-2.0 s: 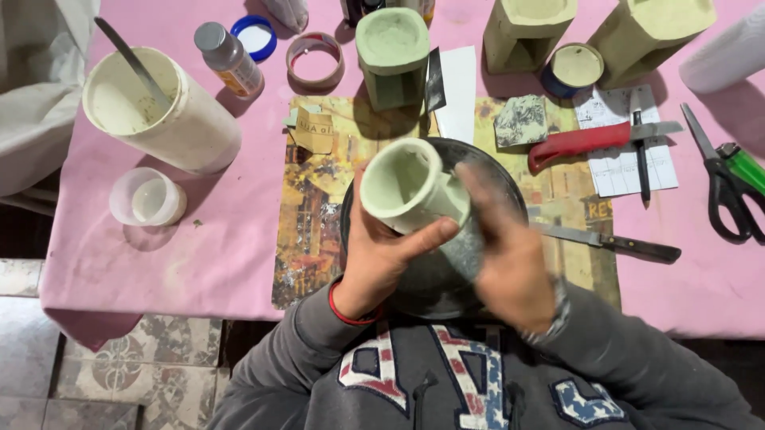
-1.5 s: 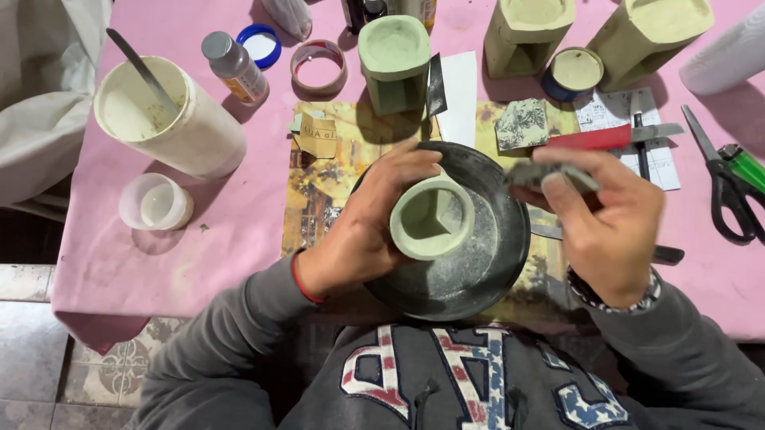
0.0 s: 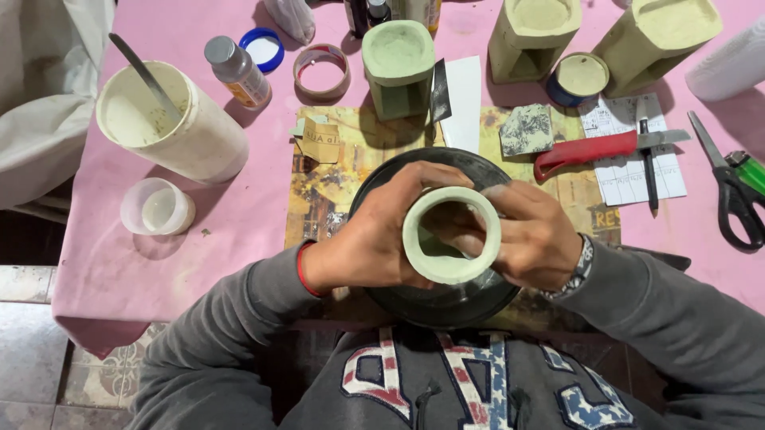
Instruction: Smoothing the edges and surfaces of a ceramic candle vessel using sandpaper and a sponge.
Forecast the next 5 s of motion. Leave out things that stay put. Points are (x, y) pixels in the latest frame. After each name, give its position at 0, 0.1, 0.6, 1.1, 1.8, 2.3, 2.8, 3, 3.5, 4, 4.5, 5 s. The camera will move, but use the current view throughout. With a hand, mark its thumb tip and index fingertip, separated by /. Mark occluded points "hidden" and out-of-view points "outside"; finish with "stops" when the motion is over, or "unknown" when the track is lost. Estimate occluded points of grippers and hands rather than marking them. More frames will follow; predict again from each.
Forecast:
pale green carved ceramic candle vessel: (451, 234) (446, 232) (450, 238) (458, 244) (395, 199) (402, 197) (419, 202) (415, 199) (413, 200) (412, 196) (433, 201) (440, 189)
small folded sandpaper piece: hidden hidden (469, 248) (474, 257) (489, 239) (494, 238) hidden hidden hidden hidden hidden hidden
left hand: (448, 282)/(459, 185) (444, 278)/(453, 185) (454, 269)/(458, 189) (458, 267)/(473, 194) (353, 244)/(428, 169) (355, 224)/(443, 173) (386, 249)/(447, 175) (384, 246)/(444, 174) (386, 252)/(442, 173) (384, 246)/(439, 168) (408, 251)/(468, 170) (426, 239)/(466, 151)
right hand: (479, 247)/(454, 234) (490, 247)/(460, 232) (499, 240)/(490, 232) (466, 252)/(450, 237) (519, 235)/(499, 229) (515, 236)/(501, 226) (455, 288)/(429, 222) (436, 282)/(416, 221) (468, 273)/(426, 232) (495, 265)/(454, 224) (445, 246)/(424, 231) (451, 226)/(422, 204)

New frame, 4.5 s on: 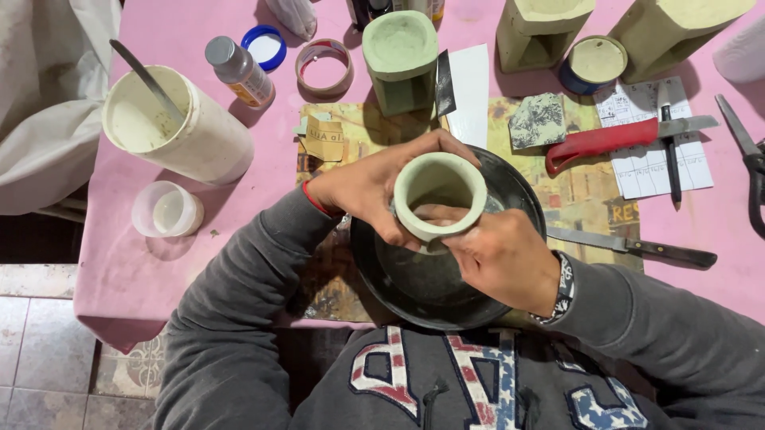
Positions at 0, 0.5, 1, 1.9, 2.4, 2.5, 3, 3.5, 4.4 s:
pale green carved ceramic candle vessel: (439, 199) (446, 187) (448, 192) (438, 199) (441, 204) (430, 184) (433, 196) (425, 195) (393, 194)
left hand: (414, 250)/(474, 166) (433, 237)/(471, 147) (444, 241)/(467, 159) (433, 248)/(459, 157) (435, 250)/(455, 164) (429, 233)/(444, 142) (434, 245)/(447, 154) (428, 245)/(440, 154) (394, 235)/(409, 143)
right hand: (454, 243)/(432, 229) (460, 224)/(430, 202) (465, 237)/(436, 215) (476, 234)/(455, 222) (473, 243)/(444, 218) (473, 246)/(439, 227) (468, 243)/(447, 236) (470, 246)/(440, 234) (509, 250)/(473, 243)

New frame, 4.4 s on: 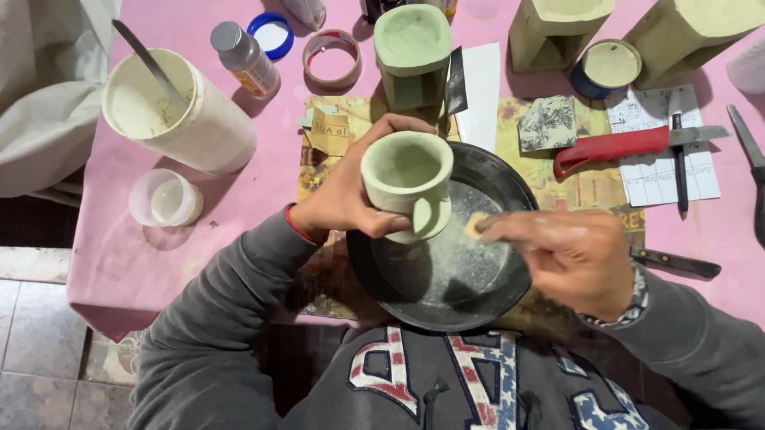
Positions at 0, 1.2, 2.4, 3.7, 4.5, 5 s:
pale green carved ceramic candle vessel: (408, 183) (437, 205) (468, 203) (449, 187) (438, 195) (446, 199)
small folded sandpaper piece: (477, 226) (517, 203) (497, 157) stops
left hand: (406, 226)/(427, 131) (415, 247)/(460, 159) (371, 179)/(414, 147) (447, 242)/(457, 140) (406, 260)/(454, 161) (420, 261)/(455, 168)
right hand: (523, 247)/(487, 238) (521, 203)/(509, 188) (465, 229)/(473, 171) (537, 162)/(505, 129) (510, 217)/(498, 193) (520, 236)/(511, 221)

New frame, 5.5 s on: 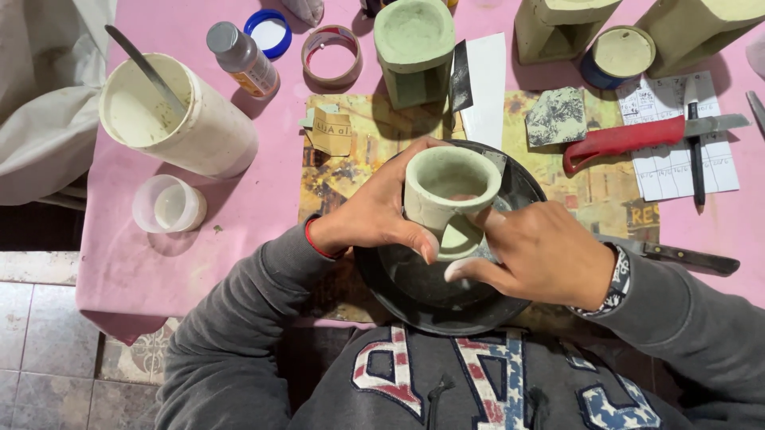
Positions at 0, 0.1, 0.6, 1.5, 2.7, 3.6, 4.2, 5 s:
pale green carved ceramic candle vessel: (451, 199) (453, 195) (452, 188) (451, 183) (462, 232) (458, 230) (455, 193) (436, 200)
left hand: (434, 263)/(457, 164) (441, 261)/(456, 162) (444, 252)/(457, 151) (449, 246)/(452, 143) (461, 283)/(483, 179) (444, 281)/(481, 181) (452, 219)/(485, 229) (439, 222)/(463, 240)
right hand: (458, 276)/(470, 226) (454, 294)/(473, 216) (459, 279)/(476, 222) (466, 272)/(484, 221) (607, 201)/(468, 170) (605, 190)/(477, 149) (726, 237)/(624, 100) (557, 206)/(511, 129)

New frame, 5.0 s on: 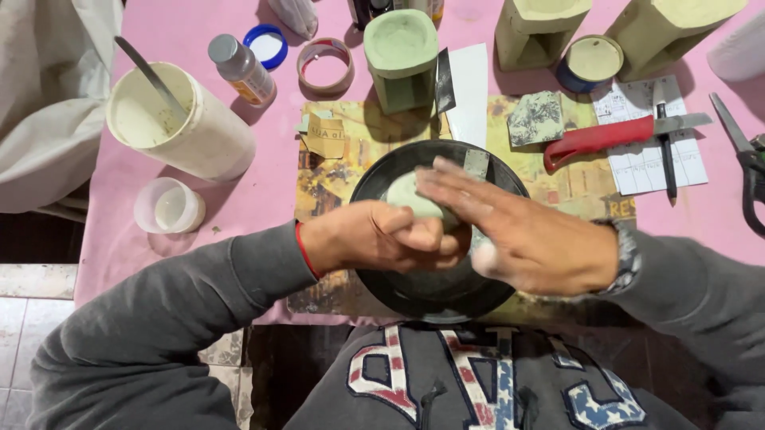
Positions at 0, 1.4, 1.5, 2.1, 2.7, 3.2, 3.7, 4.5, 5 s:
pale green carved ceramic candle vessel: (418, 199) (429, 179) (430, 178) (439, 171) (437, 188) (449, 189) (454, 178) (450, 153) (440, 161)
left hand: (422, 221)/(445, 237) (409, 158)/(448, 144) (410, 159)/(449, 143) (389, 128)/(446, 125) (378, 124)/(453, 133) (381, 143)/(432, 103) (470, 245)/(404, 95) (479, 223)/(403, 82) (437, 173)/(448, 121)
right hand: (530, 200)/(483, 128) (465, 209)/(443, 187) (467, 207)/(444, 185) (475, 192)/(453, 171) (465, 217)/(444, 165) (488, 212)/(460, 167) (500, 195)/(465, 155) (485, 172)/(473, 88) (465, 208)/(479, 111)

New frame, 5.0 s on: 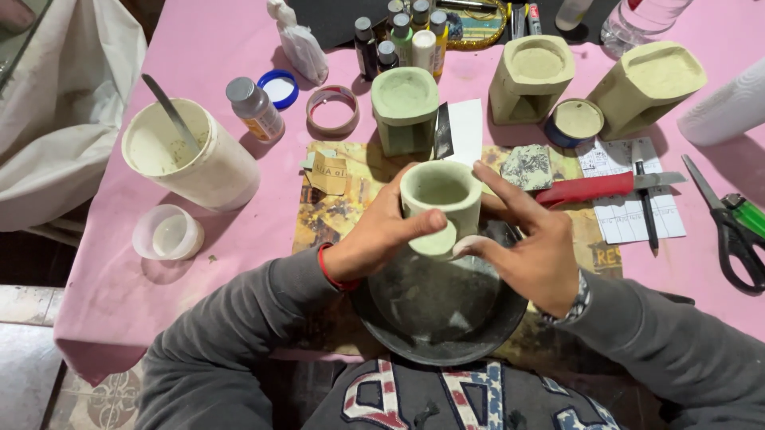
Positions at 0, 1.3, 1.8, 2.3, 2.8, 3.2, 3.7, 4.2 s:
pale green carved ceramic candle vessel: (441, 207) (444, 206) (441, 218) (443, 221) (442, 229) (427, 214) (429, 218) (436, 221)
kitchen knife with dark handle: (530, 281) (530, 281) (530, 281) (530, 281) (530, 281) (530, 281) (603, 271) (705, 238)
left hand: (440, 216)/(447, 173) (452, 232)/(444, 161) (436, 201)/(461, 192) (452, 232)/(466, 202) (437, 206)/(462, 197) (401, 164)/(455, 186) (411, 170)/(460, 191) (423, 173)/(466, 201)
right hand: (461, 249)/(476, 166) (464, 244)/(475, 175) (451, 267)/(470, 176) (459, 270)/(467, 178) (454, 276)/(465, 172) (597, 310)/(613, 279) (619, 300)/(601, 259) (711, 201)/(691, 192)

